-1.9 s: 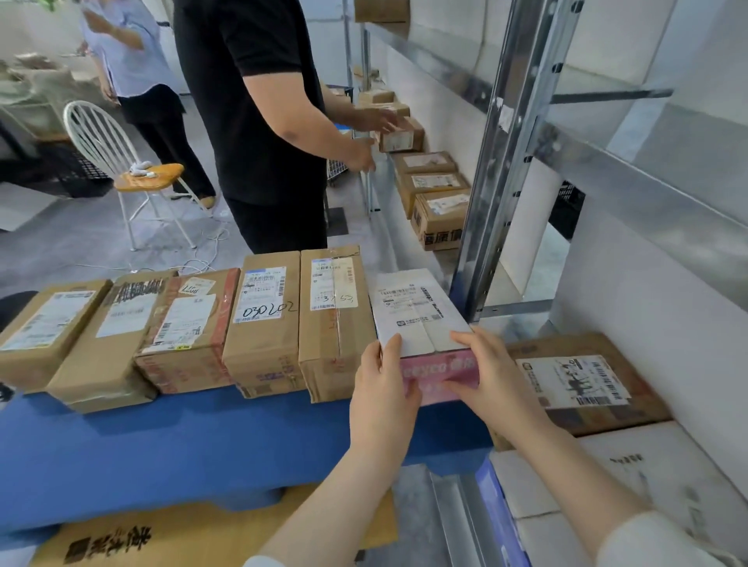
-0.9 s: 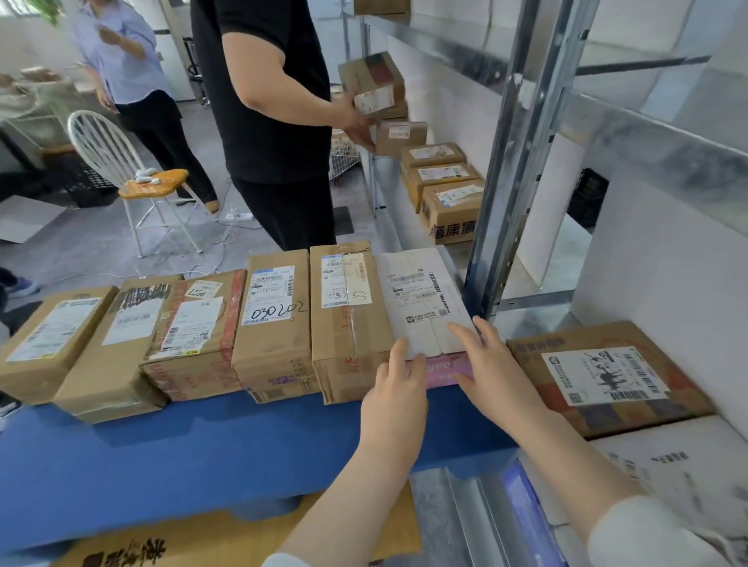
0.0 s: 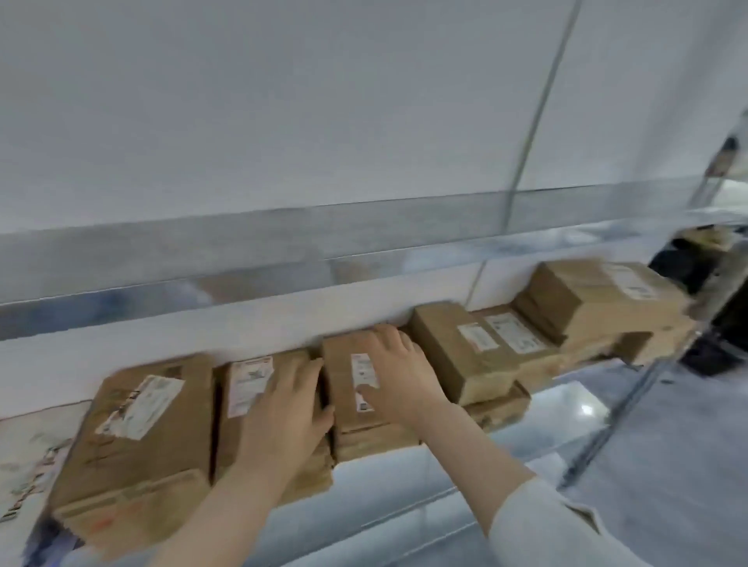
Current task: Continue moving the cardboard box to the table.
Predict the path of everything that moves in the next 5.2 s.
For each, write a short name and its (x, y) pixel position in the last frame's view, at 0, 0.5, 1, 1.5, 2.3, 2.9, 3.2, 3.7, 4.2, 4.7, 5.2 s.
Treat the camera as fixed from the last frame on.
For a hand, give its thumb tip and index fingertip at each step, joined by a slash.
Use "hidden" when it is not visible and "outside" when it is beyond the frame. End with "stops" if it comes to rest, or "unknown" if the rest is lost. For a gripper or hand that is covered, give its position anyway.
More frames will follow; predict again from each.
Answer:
wide brown box marked 7786: (605, 298) (605, 298) (611, 298) (603, 299) (570, 305) outside hidden hidden hidden hidden hidden
left hand: (333, 406)/(318, 361) (617, 371)/(595, 328) (589, 333)/(571, 288) (585, 323)/(581, 279) (560, 362)/(549, 307) unknown
right hand: (361, 382)/(357, 331) (651, 375)/(653, 329) (684, 340)/(689, 298) (660, 322)/(662, 284) (620, 330)/(620, 288) outside unknown

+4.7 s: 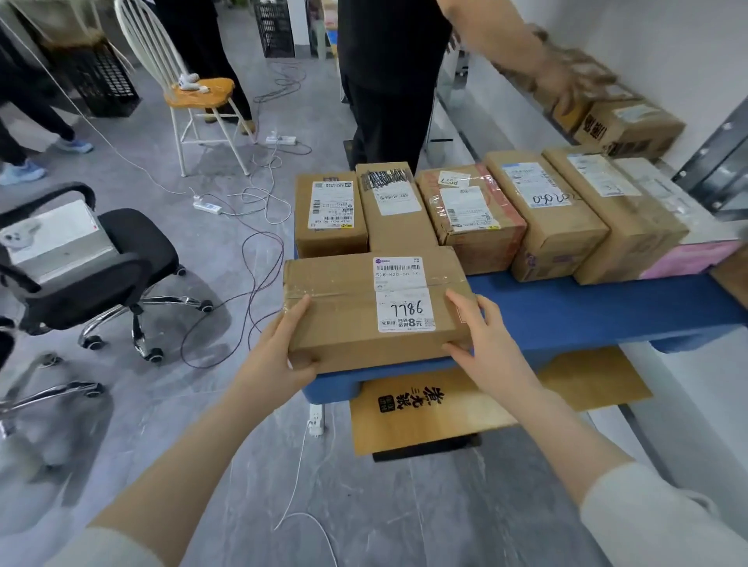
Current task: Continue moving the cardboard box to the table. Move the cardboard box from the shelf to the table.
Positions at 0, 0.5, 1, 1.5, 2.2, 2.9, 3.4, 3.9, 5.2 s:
left hand: (314, 363)/(310, 294) (311, 359)/(276, 286) (328, 349)/(301, 274) (573, 353)/(593, 259) unknown
right hand: (446, 344)/(450, 291) (450, 340)/(450, 282) (465, 331)/(469, 276) (747, 396)/outside unknown

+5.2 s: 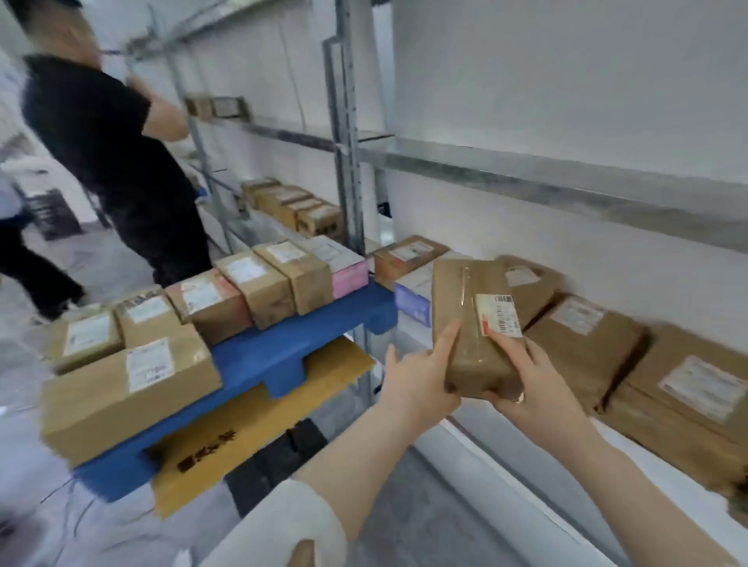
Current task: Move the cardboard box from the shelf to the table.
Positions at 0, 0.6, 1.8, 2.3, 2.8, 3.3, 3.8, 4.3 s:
small narrow brown box: (477, 327) (286, 345) (262, 327) (266, 325) (254, 327) (254, 310) stops
left hand: (454, 380)/(453, 312) (299, 395)/(267, 344) (309, 355)/(272, 330) (220, 374)/(198, 342) (227, 371)/(193, 343) (298, 328)/(281, 294) (369, 268)/(366, 237) (387, 273)/(393, 241)
right hand: (484, 395)/(488, 328) (315, 393)/(298, 341) (305, 323)/(285, 312) (305, 330)/(287, 314) (297, 333)/(276, 314) (350, 307)/(344, 282) (415, 271)/(419, 249) (391, 266)/(415, 249)

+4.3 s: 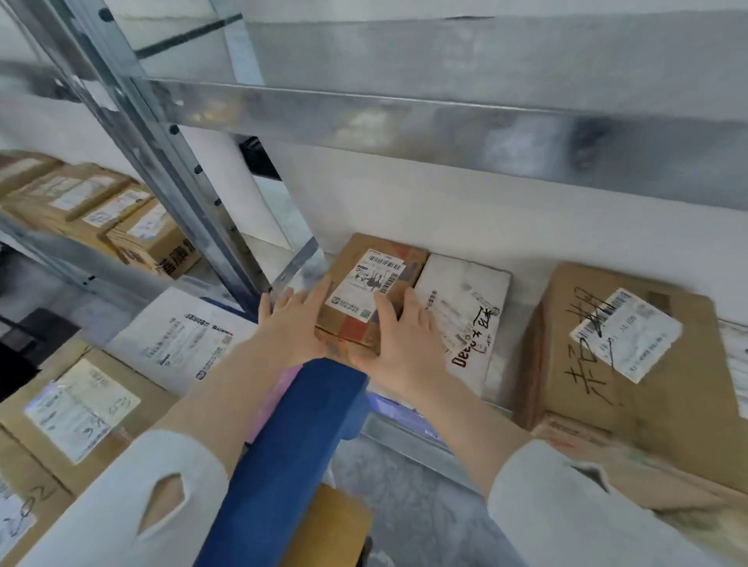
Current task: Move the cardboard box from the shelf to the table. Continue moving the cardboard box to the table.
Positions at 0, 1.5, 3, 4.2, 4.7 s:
brown box with red and purple patches: (369, 292) (347, 281) outside outside outside
left hand: (337, 344)/(326, 272) (309, 361)/(273, 278) unknown
right hand: (348, 347)/(380, 287) (355, 371)/(346, 306) unknown

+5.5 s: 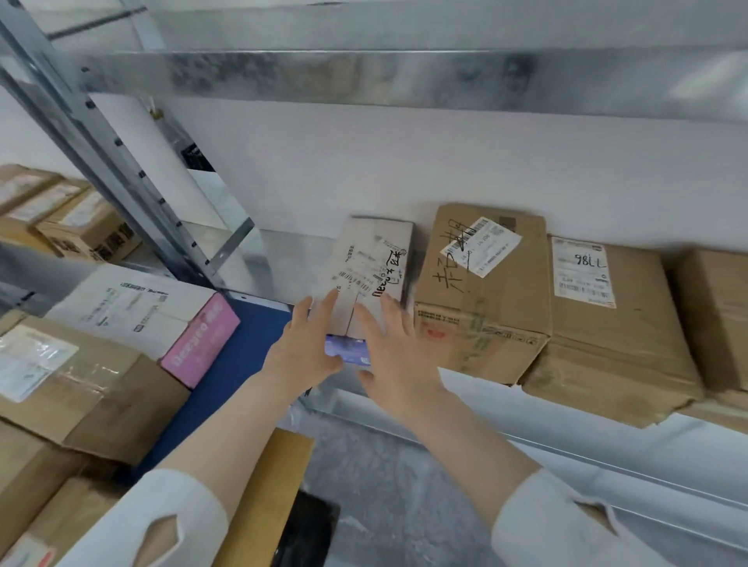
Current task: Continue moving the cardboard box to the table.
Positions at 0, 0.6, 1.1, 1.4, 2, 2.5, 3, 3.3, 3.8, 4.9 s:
white and purple box: (368, 284) (362, 286) (271, 275) outside outside outside outside outside outside hidden
left hand: (332, 354)/(331, 290) (340, 344)/(333, 286) (257, 368)/(230, 282) (40, 483)/outside outside outside outside outside outside (421, 333)/(390, 248)
right hand: (362, 363)/(359, 299) (369, 354)/(366, 289) (321, 364)/(287, 283) (149, 435)/(50, 359) outside outside outside outside outside (457, 322)/(465, 241)

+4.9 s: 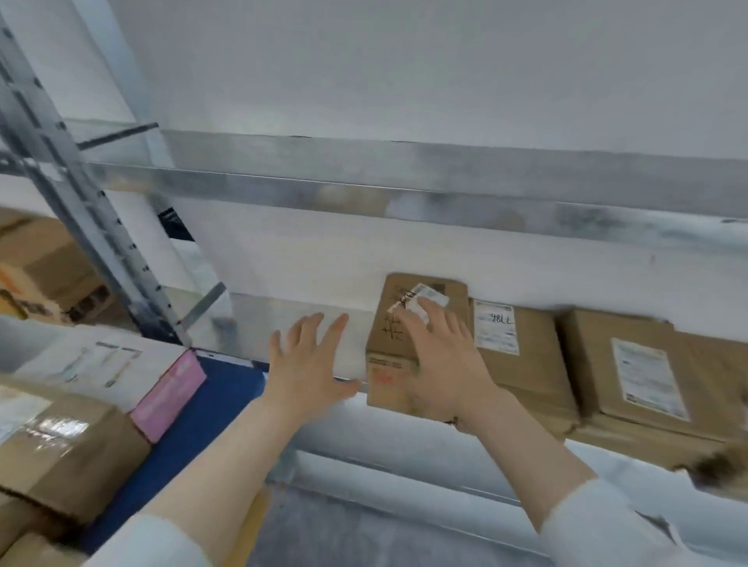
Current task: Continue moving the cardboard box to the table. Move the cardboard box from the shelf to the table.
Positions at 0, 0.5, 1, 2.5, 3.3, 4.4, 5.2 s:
tall brown box with slanted label and handwriting: (415, 339) (419, 340) (417, 334) outside outside hidden hidden
left hand: (366, 376)/(342, 309) (411, 377)/(395, 313) (398, 371)/(390, 308) outside outside (271, 356)/(247, 275) (496, 425)/(488, 353)
right hand: (392, 366)/(396, 303) (441, 395)/(444, 326) (443, 381)/(437, 321) outside outside (304, 339)/(297, 265) (523, 419)/(533, 358)

